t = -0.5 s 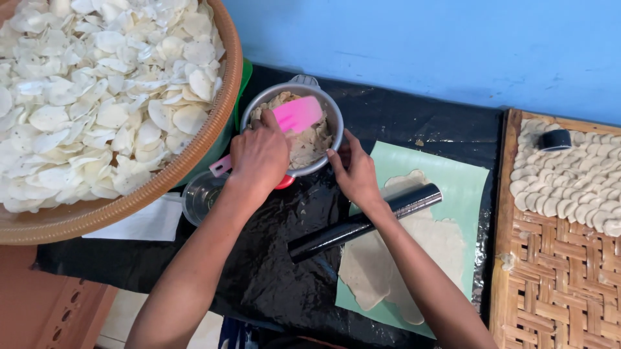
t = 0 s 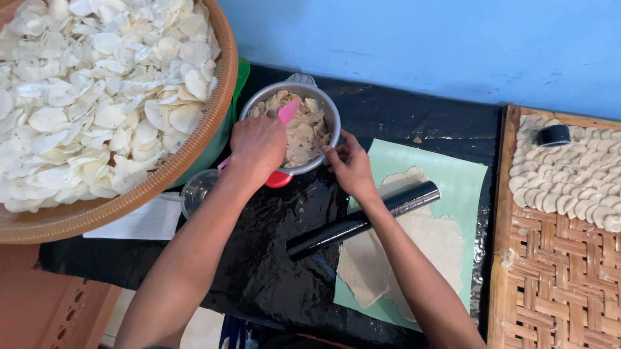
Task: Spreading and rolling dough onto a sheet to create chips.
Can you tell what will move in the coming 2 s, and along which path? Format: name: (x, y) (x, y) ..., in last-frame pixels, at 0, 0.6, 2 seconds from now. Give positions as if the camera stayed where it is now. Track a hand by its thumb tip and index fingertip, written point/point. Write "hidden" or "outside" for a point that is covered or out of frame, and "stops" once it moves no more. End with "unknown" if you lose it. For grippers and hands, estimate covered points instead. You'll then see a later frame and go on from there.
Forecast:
pink silicone spatula: (281, 118) (294, 131) (303, 137)
left hand: (271, 137)/(270, 138) (289, 140)/(283, 145) (306, 134)/(294, 146)

